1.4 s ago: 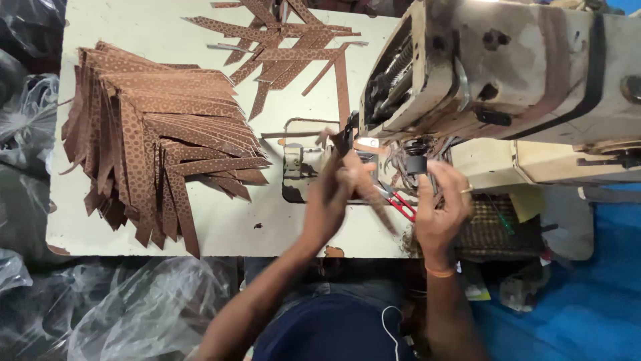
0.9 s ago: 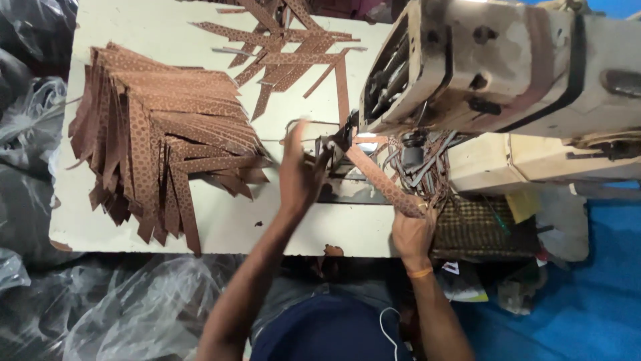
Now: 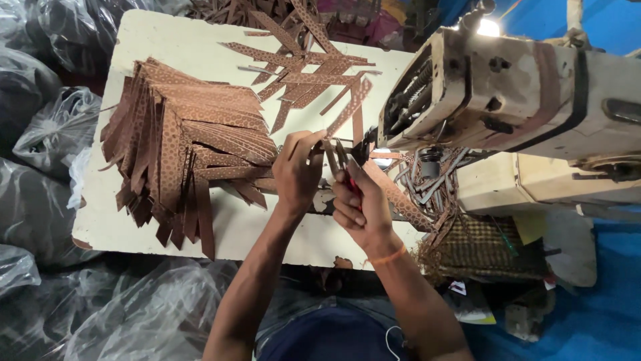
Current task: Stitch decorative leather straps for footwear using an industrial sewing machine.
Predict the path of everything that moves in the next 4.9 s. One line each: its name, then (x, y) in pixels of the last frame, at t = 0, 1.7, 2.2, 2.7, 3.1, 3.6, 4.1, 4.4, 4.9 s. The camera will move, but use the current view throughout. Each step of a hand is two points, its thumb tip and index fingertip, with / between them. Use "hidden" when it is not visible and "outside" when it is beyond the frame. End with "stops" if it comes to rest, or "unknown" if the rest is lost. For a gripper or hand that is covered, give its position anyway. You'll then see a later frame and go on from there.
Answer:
red thread snips: (343, 170) (374, 227) (374, 227) (374, 227) (374, 227) (374, 227) (376, 228) (354, 231) (346, 245)
brown patterned V-shaped leather strap: (369, 166) (353, 144) (355, 130) (340, 110) (327, 151) stops
brown patterned V-shaped leather strap: (335, 122) (382, 63) (382, 63) (382, 63) hidden hidden hidden hidden hidden
thin brown strip with grey backing: hidden hidden hidden hidden (421, 164) (395, 198) (343, 218) (346, 220) (340, 228)
left hand: (317, 148)/(321, 132) (359, 174)/(358, 153) (354, 164)/(356, 145) (338, 104)/(346, 115) (327, 177)/(339, 190) (379, 218)/(384, 214) (324, 239)/(335, 224) (326, 246)/(335, 226) (321, 253)/(331, 232)
right hand: (355, 163)/(342, 181) (376, 176)/(374, 144) (573, 178)/(579, 161) outside (420, 162)/(423, 159) (402, 195)/(398, 196) (385, 229)/(385, 224) (358, 234)/(362, 230) (350, 242)/(353, 239)

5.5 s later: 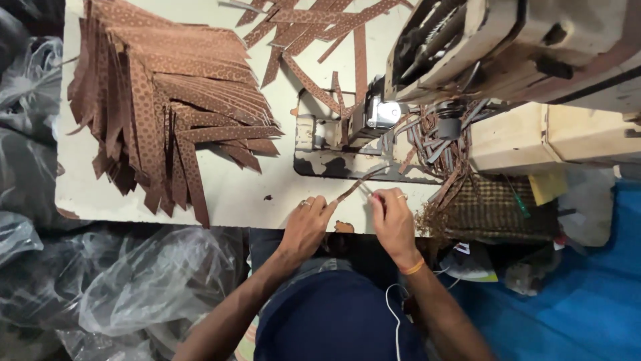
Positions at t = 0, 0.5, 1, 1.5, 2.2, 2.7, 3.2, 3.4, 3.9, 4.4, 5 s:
red thread snips: (372, 197) (390, 182) (414, 199) stops
brown patterned V-shaped leather strap: (185, 136) (185, 136) (185, 136) (185, 136) (183, 142) (358, 205) (335, 175) (343, 182) (354, 197) (342, 178) (367, 216)
thin brown strip with grey backing: (350, 192) (348, 192) (342, 197) (341, 195) (350, 187) (354, 194) (331, 177) (337, 177) (357, 185) (346, 195) (368, 197)
left hand: (323, 219)/(334, 200) (320, 218)/(333, 197) (322, 219)/(333, 198) (321, 211)/(331, 199) (191, 150)/(169, 147) (349, 207)/(345, 192) (330, 177)/(335, 180) (341, 186)/(349, 186) (347, 198)/(347, 181) (338, 180)/(342, 175) (363, 221)/(364, 207)
right hand: (374, 198)/(377, 195) (392, 186)/(388, 185) (351, 200)/(349, 189) (369, 190)/(376, 168) (354, 198)/(350, 190) (363, 207)/(355, 200) (359, 224)/(358, 202) (355, 209)/(351, 193) (364, 209)/(360, 194) (362, 232)/(353, 224) (373, 201)/(373, 196)

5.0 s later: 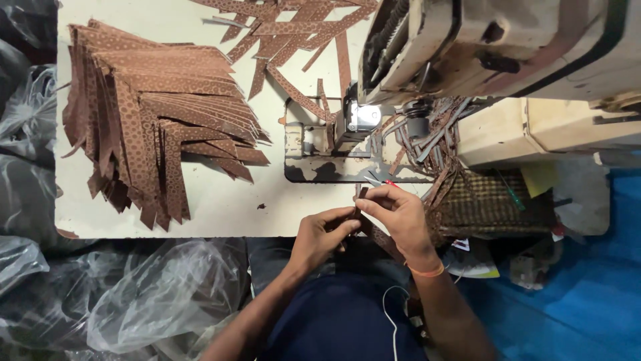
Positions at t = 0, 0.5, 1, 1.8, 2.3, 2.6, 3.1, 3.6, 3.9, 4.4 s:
brown patterned V-shaped leather strap: (362, 221) (358, 223) (358, 227) (350, 207) (324, 185) (324, 185) (332, 195) stops
thin brown strip with grey backing: (359, 201) (357, 205) (356, 207) (343, 200) (320, 183) (318, 185) (331, 199) (328, 198) (328, 199) (329, 206)
left hand: (354, 225)/(356, 212) (353, 228)/(347, 218) (351, 229)/(350, 223) (342, 209)/(344, 203) (322, 191)/(320, 189) (318, 190)/(319, 189) (329, 202)/(327, 199) stops
right hand: (362, 205)/(363, 200) (360, 201)/(367, 191) (358, 198)/(365, 189) (388, 199)/(381, 190) (355, 210)/(358, 197) (349, 235)/(341, 235) (349, 211)/(339, 209) (362, 216)/(357, 206) (351, 213)/(345, 203) (397, 232)/(340, 215)

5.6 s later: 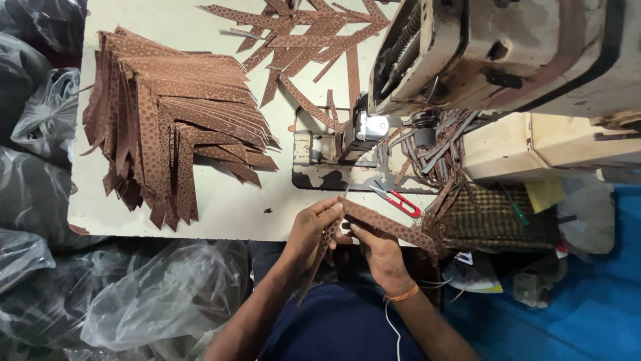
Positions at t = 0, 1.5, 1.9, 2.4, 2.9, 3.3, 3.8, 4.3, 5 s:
brown patterned V-shaped leather strap: (346, 207) (363, 225) (367, 224) (368, 230) (373, 228) (369, 194) (360, 128) (361, 124) (363, 119)
thin brown strip with grey backing: (345, 203) (369, 204) (369, 203) (370, 204) (372, 202) (375, 167) (352, 102) (354, 98) hidden
left hand: (338, 206)/(348, 202) (355, 221)/(362, 216) (357, 235)/(361, 217) (355, 228)/(352, 224) (362, 230)/(357, 222) (359, 200)/(346, 178) (358, 139)/(352, 132) (357, 131)/(350, 123) (357, 132)/(354, 113)
right hand: (356, 227)/(352, 214) (368, 218)/(367, 212) (371, 213)/(370, 209) (369, 205)/(380, 194) (373, 197)/(384, 187) (361, 214)/(372, 184) (359, 147)/(366, 116) (359, 141)/(367, 114) (368, 138)/(377, 116)

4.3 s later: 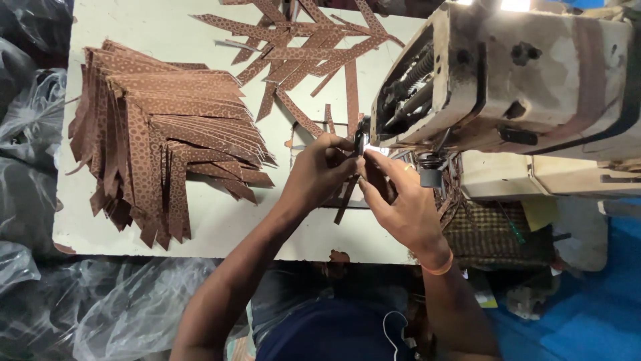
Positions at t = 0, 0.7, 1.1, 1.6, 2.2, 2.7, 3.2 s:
red thread snips: (392, 228) (392, 228) (392, 228) (392, 228) (356, 220) (328, 213) (357, 204)
brown patterned V-shaped leather strap: (319, 133) (319, 133) (319, 133) (319, 133) (340, 124) (305, 172) (244, 160)
thin brown strip with grey backing: (360, 150) hidden hidden (402, 172) stops
dark swing-arm roller guide: (431, 178) (431, 178) (431, 178) (439, 174) (446, 169) stops
left hand: (357, 160)/(349, 151) (357, 162)/(353, 141) (358, 162)/(356, 139) (366, 180)/(359, 149) (321, 135)/(324, 129) (296, 190)/(294, 183) (246, 193)/(240, 162)
right hand: (361, 177)/(369, 150) (370, 175)/(380, 152) (374, 174)/(376, 157) (440, 190)/(444, 181) (409, 230)/(411, 218) (342, 191)/(329, 210) (360, 203)/(356, 210)

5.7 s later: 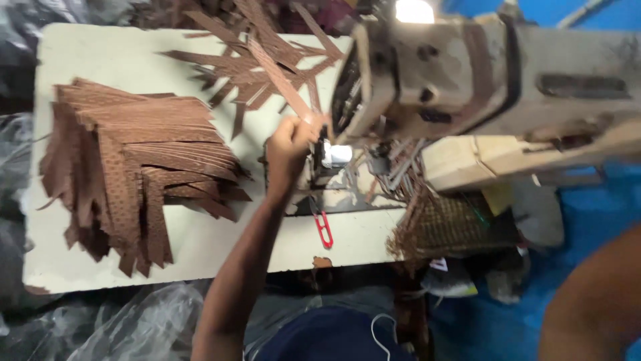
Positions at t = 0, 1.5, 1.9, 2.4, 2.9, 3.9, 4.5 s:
red thread snips: (322, 223) (322, 223) (355, 215) (309, 251) (324, 238) (356, 209) (356, 209)
brown patterned V-shaped leather strap: (312, 122) (270, 168) stops
thin brown strip with grey backing: hidden (296, 229) (298, 234) (312, 223) (310, 224) (305, 236) (309, 216)
left hand: (305, 120)/(309, 135) (274, 251)/(278, 247) (277, 250)/(281, 245) (289, 245)/(280, 247) (287, 245)/(279, 247) (301, 261)/(299, 253) (91, 152)/(78, 153)

